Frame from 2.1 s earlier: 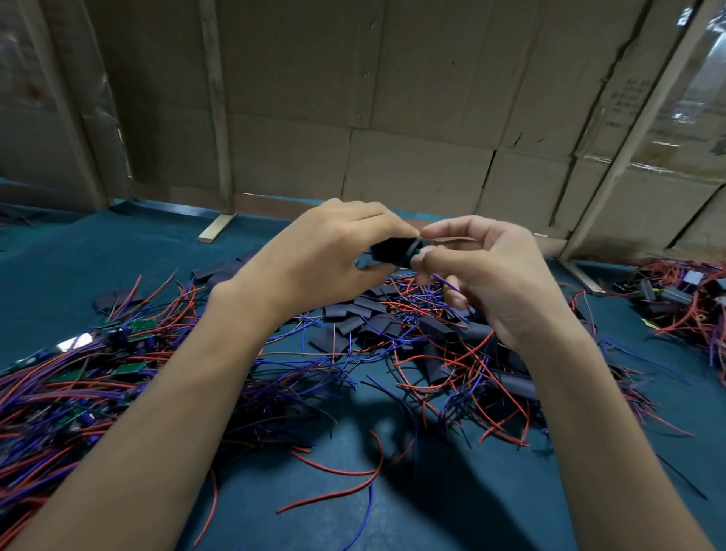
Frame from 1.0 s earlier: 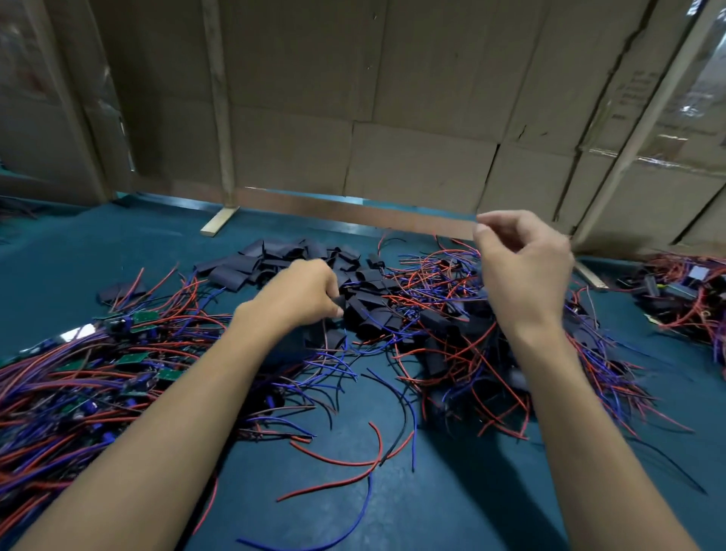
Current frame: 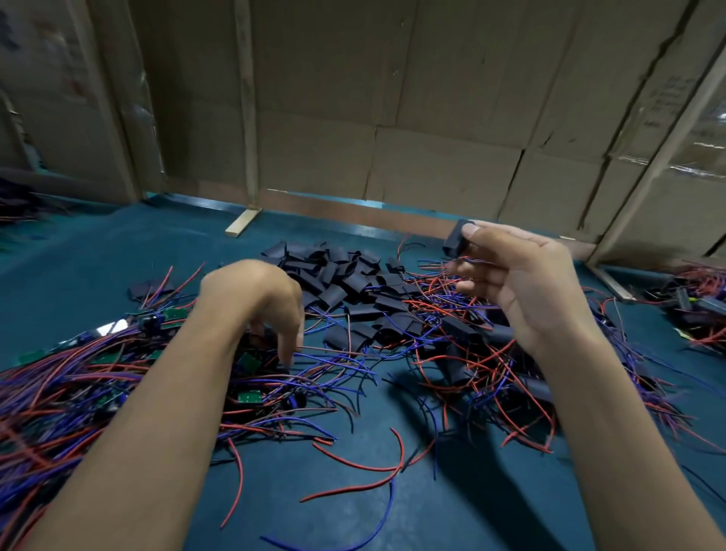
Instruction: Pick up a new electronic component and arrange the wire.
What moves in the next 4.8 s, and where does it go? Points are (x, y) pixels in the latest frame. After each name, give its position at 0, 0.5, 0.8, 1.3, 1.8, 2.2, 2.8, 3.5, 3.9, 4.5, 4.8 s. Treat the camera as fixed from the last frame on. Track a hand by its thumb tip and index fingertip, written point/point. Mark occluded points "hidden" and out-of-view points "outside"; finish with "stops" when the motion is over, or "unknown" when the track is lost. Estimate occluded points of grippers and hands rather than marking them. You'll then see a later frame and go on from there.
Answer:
black sleeve: (456, 237) (466, 233) (489, 194) (518, 165) (539, 164) (472, 205) (532, 187) (488, 220) (472, 227) (548, 274) (553, 283)
small circuit board with wires: hidden (334, 275) (389, 259) (423, 219) (457, 210) (450, 222) (440, 253) (453, 234) (450, 229) (545, 278) hidden
left hand: (289, 370)/(294, 353) (372, 252)/(363, 263) (405, 213)/(422, 218) (442, 209)/(455, 202) (445, 221)/(457, 218) (455, 231)/(455, 234) (415, 271)/(415, 272) (429, 232)/(435, 235) (434, 226)/(437, 230) (363, 283)/(363, 275) (372, 319)/(360, 303)
right hand: (467, 232)/(460, 233) (476, 227)/(466, 226) (507, 197)/(489, 189) (526, 179)/(521, 161) (549, 178)/(537, 164) (481, 206)/(488, 198) (539, 188)/(545, 190) (492, 213)/(490, 225) (478, 218)/(472, 228) (541, 260)/(548, 271) (548, 247)/(560, 265)

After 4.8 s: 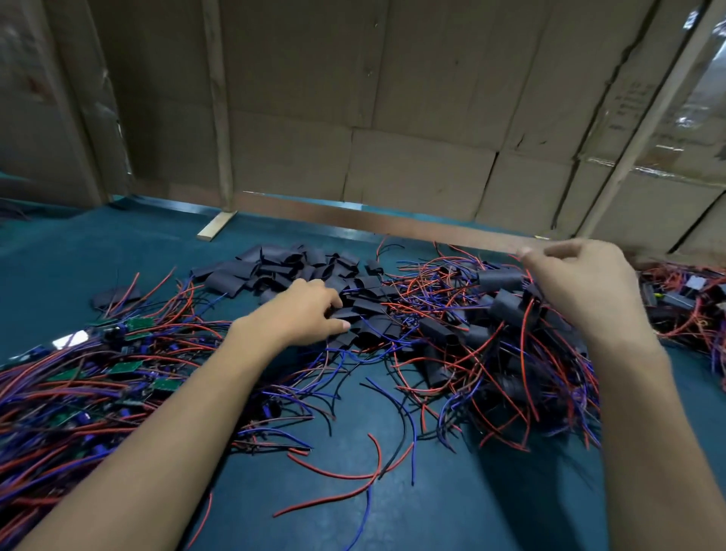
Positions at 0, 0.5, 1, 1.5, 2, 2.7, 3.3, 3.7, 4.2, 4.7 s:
black sleeve: (525, 283) (533, 297) stops
black sleeve: hidden hidden (319, 230) (323, 213) (338, 235) (317, 407) (355, 323) (366, 230) (373, 274) (372, 274)
small circuit board with wires: hidden hidden hidden (374, 350) (370, 411) (381, 344) (488, 200) (532, 194) (536, 184) (552, 193)
left hand: (350, 322)/(338, 306) (338, 325)/(341, 309) (327, 247)/(329, 208) (332, 232)/(331, 192) (345, 253)/(352, 216) (321, 408)/(333, 385) (352, 339)/(368, 314) (361, 261)/(377, 222) (355, 300)/(380, 266) (358, 296)/(384, 267)
right hand: (521, 248)/(532, 264) (321, 361)/(313, 367) (269, 415)/(278, 402) (356, 377)/(351, 343) (386, 413)/(364, 397) (393, 343)/(377, 343) (499, 201)/(496, 185) (534, 190)/(541, 180) (539, 181)/(546, 171) (553, 188)/(561, 179)

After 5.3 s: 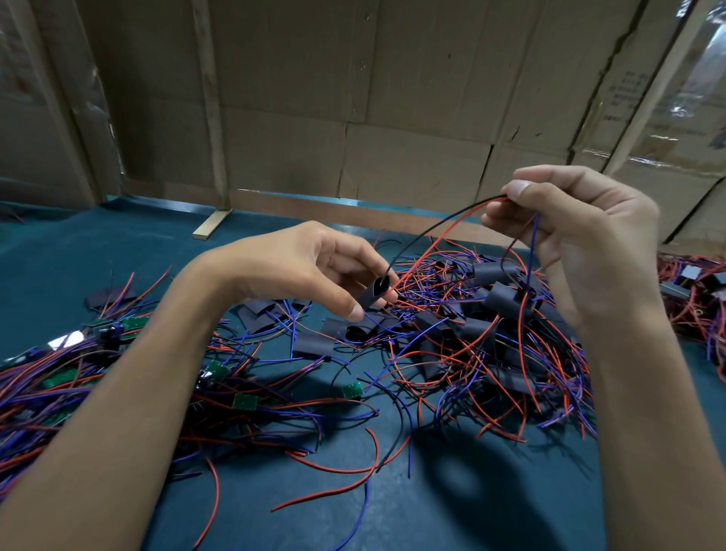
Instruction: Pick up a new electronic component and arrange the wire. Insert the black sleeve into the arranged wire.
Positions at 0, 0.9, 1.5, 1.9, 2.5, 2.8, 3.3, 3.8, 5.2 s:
black sleeve: (373, 292) (373, 297) (370, 299) (374, 305) (388, 265) (387, 236) (382, 216) (409, 233) (440, 315)
small circuit board with wires: (512, 197) (517, 198) (513, 202) (507, 204) (464, 237) (423, 233) (411, 218) (421, 233) hidden
small circuit board with wires: (353, 390) (353, 390) (353, 390) (353, 390) (353, 390) (353, 390) (353, 390) (353, 390) (358, 409)
left hand: (352, 319)/(387, 286) (353, 321)/(385, 293) (348, 323)/(381, 291) (352, 330)/(381, 297) (376, 292)/(394, 260) (383, 259)/(411, 216) (382, 233)/(405, 187) (412, 258)/(433, 198) (365, 262)/(359, 247)
right hand: (514, 191)/(514, 183) (517, 193)/(519, 185) (514, 196)/(515, 188) (506, 199)/(507, 192) (463, 250)/(457, 225) (432, 251)/(423, 217) (426, 224)/(429, 218) (431, 238)/(441, 229) (353, 440)/(345, 411)

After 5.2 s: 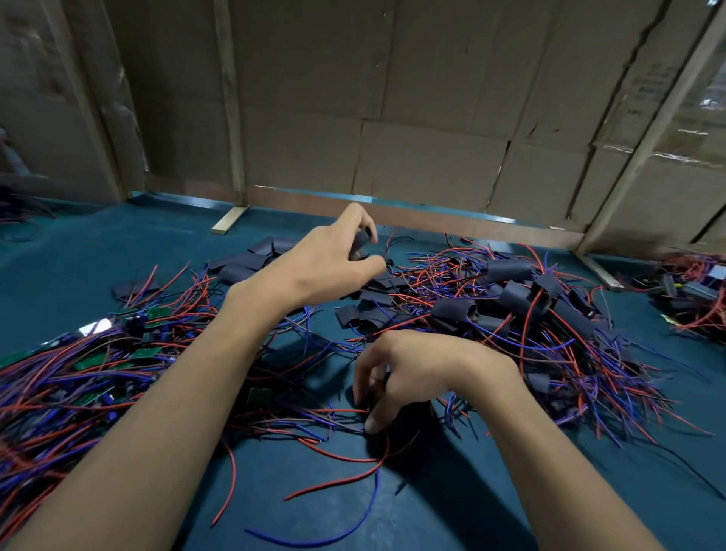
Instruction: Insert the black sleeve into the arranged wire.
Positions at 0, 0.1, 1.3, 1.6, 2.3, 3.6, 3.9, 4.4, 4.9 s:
black sleeve: (360, 242) (362, 249) (386, 222) (377, 212) (368, 214) (400, 253) (396, 249) (398, 241) (403, 241)
small circuit board with wires: (370, 400) (371, 407) (532, 196) (530, 194) (517, 224) (432, 260) (427, 250) (425, 247) (427, 243)
left hand: (379, 256)/(373, 242) (380, 261)/(368, 259) (414, 246)/(398, 229) (406, 231)/(392, 217) (396, 233)/(382, 213) (418, 282)/(424, 255) (416, 279)/(423, 247) (415, 269)/(422, 238) (416, 263)/(424, 226)
right hand: (364, 430)/(357, 402) (364, 434)/(361, 409) (526, 183)/(514, 183) (524, 185)/(512, 186) (506, 215)/(504, 226) (438, 278)/(447, 257) (434, 266)/(435, 245) (433, 262)/(445, 228) (431, 253)/(450, 224)

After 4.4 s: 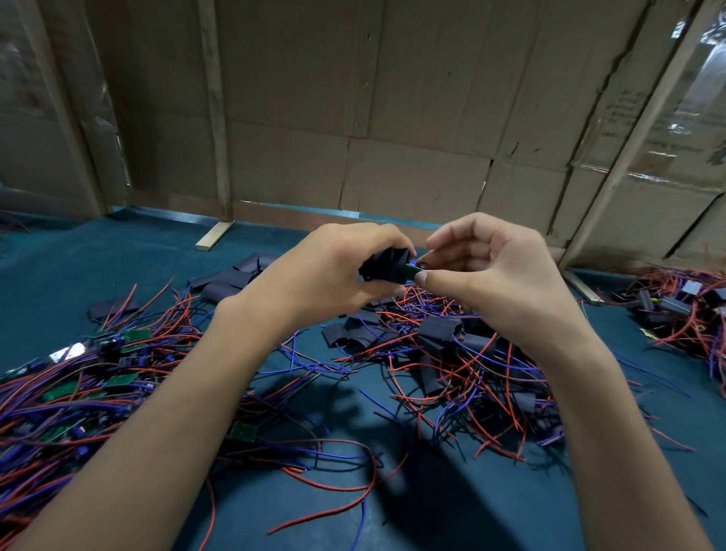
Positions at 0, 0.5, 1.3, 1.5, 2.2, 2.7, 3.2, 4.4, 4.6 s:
black sleeve: (383, 265) (388, 265) (488, 275) (464, 335) stops
small circuit board with wires: (410, 272) (411, 267) (501, 276) hidden hidden hidden hidden hidden hidden
black sleeve: hidden hidden hidden hidden (395, 246) (449, 230) (444, 230) (339, 304) (354, 287)
small circuit board with wires: hidden hidden hidden hidden hidden hidden hidden (370, 187) (364, 172)
left hand: (400, 291)/(407, 260) (402, 285)/(409, 248) (355, 322)/(351, 248) (340, 343)/(343, 310) (395, 253)/(386, 251) (303, 322)/(291, 308) (300, 351)/(283, 351) (377, 194)/(369, 198) (364, 171)/(365, 193)
right hand: (419, 284)/(429, 251) (416, 276)/(434, 247) (517, 284)/(517, 274) (511, 265)/(503, 255) (391, 269)/(392, 242) (444, 231)/(450, 217) (438, 230)/(446, 215) (343, 314)/(334, 291) (364, 295)/(350, 277)

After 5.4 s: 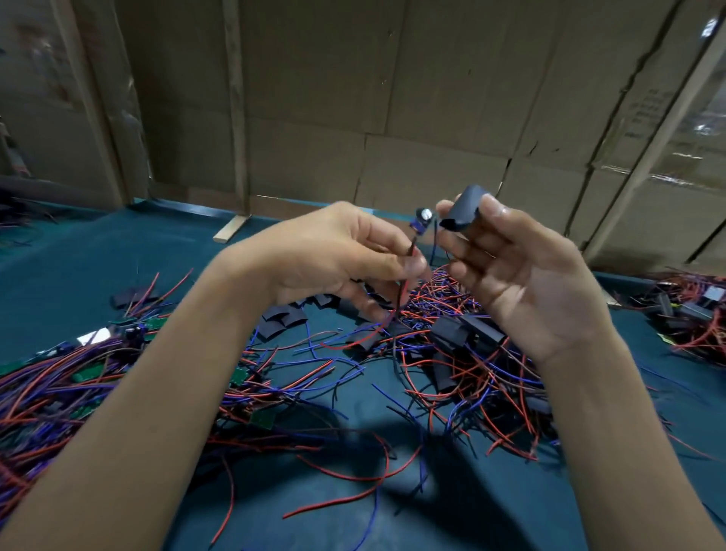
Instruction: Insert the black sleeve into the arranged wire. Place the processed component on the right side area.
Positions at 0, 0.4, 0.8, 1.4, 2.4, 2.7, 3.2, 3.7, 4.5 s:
black sleeve: (464, 208) (472, 187) (465, 196) (393, 240) (387, 239) (417, 208) (498, 182) (516, 179) (473, 199)
small circuit board with wires: (422, 220) (343, 156) (372, 169) (268, 146) (255, 122) (321, 163) (424, 197) (476, 208) (464, 199)
left hand: (418, 272)/(422, 281) (381, 186)/(391, 188) (392, 191)/(410, 212) (297, 148)/(335, 148) (286, 139)/(327, 142) (363, 163)/(410, 157) (445, 155)/(491, 219) (471, 210)/(474, 190) (453, 196)/(440, 191)
right hand: (488, 209)/(459, 204) (489, 189)/(470, 185) (484, 195)/(458, 195) (391, 268)/(402, 207) (386, 255)/(401, 217) (414, 231)/(437, 203) (507, 190)/(513, 188) (529, 184)/(519, 189) (477, 209)/(472, 196)

